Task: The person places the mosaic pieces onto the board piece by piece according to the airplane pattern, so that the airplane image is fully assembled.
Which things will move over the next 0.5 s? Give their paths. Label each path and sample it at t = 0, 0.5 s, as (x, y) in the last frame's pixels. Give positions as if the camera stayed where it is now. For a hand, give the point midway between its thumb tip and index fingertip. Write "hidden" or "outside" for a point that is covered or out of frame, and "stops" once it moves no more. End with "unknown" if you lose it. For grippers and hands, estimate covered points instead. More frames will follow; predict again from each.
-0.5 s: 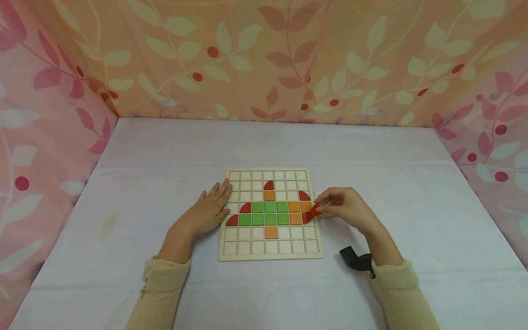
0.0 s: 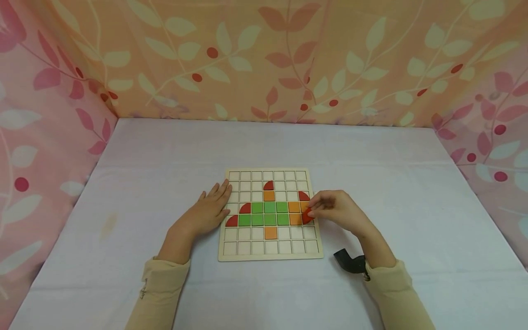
red quarter-circle mosaic piece: (307, 214) (290, 227)
right hand: (308, 213) (291, 224)

